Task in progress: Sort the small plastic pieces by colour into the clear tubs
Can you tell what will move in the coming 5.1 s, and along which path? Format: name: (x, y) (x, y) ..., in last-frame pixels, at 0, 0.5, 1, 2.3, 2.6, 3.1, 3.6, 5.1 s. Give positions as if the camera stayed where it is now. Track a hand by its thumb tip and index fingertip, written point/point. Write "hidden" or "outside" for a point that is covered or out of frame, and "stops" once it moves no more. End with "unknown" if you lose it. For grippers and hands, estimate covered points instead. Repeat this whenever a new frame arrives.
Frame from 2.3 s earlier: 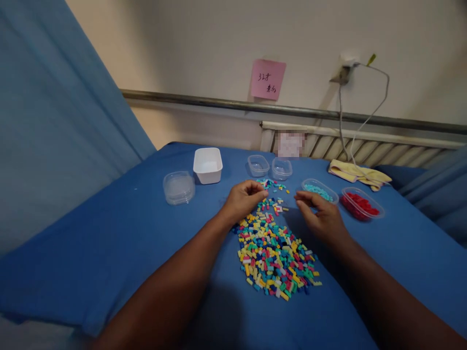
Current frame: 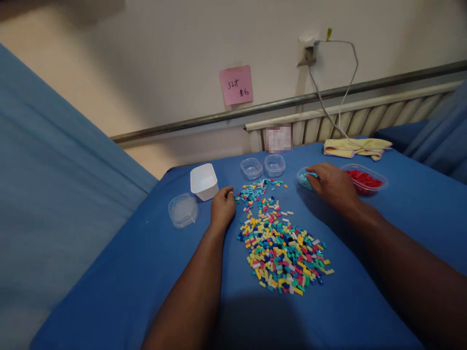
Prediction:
left hand: (231, 191)/(235, 189) (235, 199)/(239, 195) (236, 204)/(241, 199) (276, 201)/(265, 197) (251, 193)/(248, 190) (233, 192)/(232, 189) (234, 193)/(235, 189) (239, 194)/(242, 190)
right hand: (306, 177)/(304, 173) (283, 201)/(282, 204) (282, 202)/(281, 206) (274, 206)/(267, 204) (295, 183)/(291, 180) (312, 175)/(307, 171) (276, 201)/(269, 201) (271, 204)/(267, 205)

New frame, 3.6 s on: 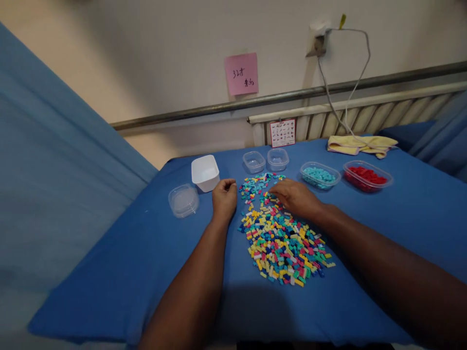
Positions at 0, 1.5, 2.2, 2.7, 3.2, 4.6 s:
left hand: (235, 185)/(236, 182) (240, 186)/(243, 183) (238, 186)/(241, 182) (236, 191)/(244, 183) (261, 201)/(264, 190) (246, 200)/(249, 199)
right hand: (277, 194)/(270, 195) (272, 198)/(268, 198) (320, 173)/(315, 169) (284, 209)/(273, 196) (273, 213)/(265, 194) (307, 201)/(313, 214)

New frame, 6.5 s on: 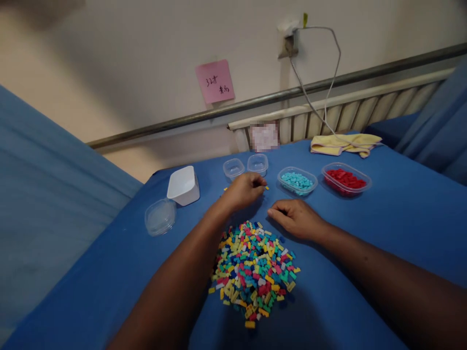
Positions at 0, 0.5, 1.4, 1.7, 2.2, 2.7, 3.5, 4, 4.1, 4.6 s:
left hand: (262, 189)/(266, 187) (289, 182)/(297, 181) (216, 216)/(229, 212) (216, 207)/(227, 201) (220, 209)/(229, 207) (227, 208)/(231, 204) (229, 212)/(243, 207) (199, 214)/(209, 212) (201, 219)/(208, 217) (205, 224)/(202, 233)

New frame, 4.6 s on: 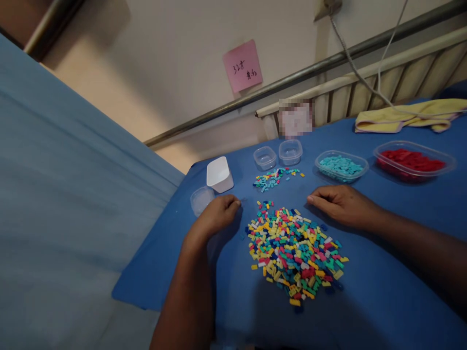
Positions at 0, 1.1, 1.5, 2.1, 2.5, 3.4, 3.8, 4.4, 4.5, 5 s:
left hand: (242, 205)/(239, 213) (263, 193)/(266, 195) (304, 168)/(308, 167) (262, 178)/(266, 177) (263, 190)/(267, 188) (316, 156)/(316, 152) (268, 172)/(271, 173) (267, 188)/(269, 186) stops

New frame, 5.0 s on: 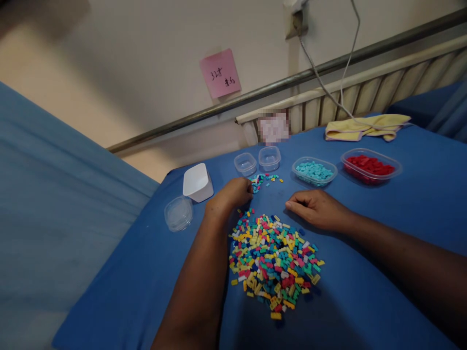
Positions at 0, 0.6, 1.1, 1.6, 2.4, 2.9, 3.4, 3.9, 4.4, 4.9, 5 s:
left hand: (249, 198)/(251, 197) (277, 174)/(279, 170) (264, 171)/(265, 172) (250, 193)/(252, 193) (268, 184)/(273, 181) (276, 162)/(278, 161) (257, 189)/(257, 188) (253, 195)/(257, 194) (281, 176)/(283, 174) (271, 179)/(284, 174) (270, 184)/(284, 176)

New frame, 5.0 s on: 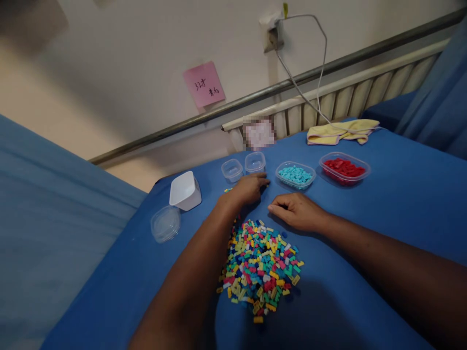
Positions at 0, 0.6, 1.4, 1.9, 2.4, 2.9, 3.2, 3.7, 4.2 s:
left hand: (257, 190)/(271, 182) (240, 195)/(237, 185) (262, 196)/(265, 185) (245, 204)/(251, 196) (247, 208)/(244, 194) (219, 217)/(225, 207) stops
right hand: (270, 208)/(278, 218) (269, 209)/(279, 219) (270, 209)/(278, 219) (269, 210)/(282, 220) (270, 210)/(285, 220) (272, 213)/(279, 221) (273, 214)/(278, 221) (241, 215)/(237, 215) (241, 215)/(240, 216)

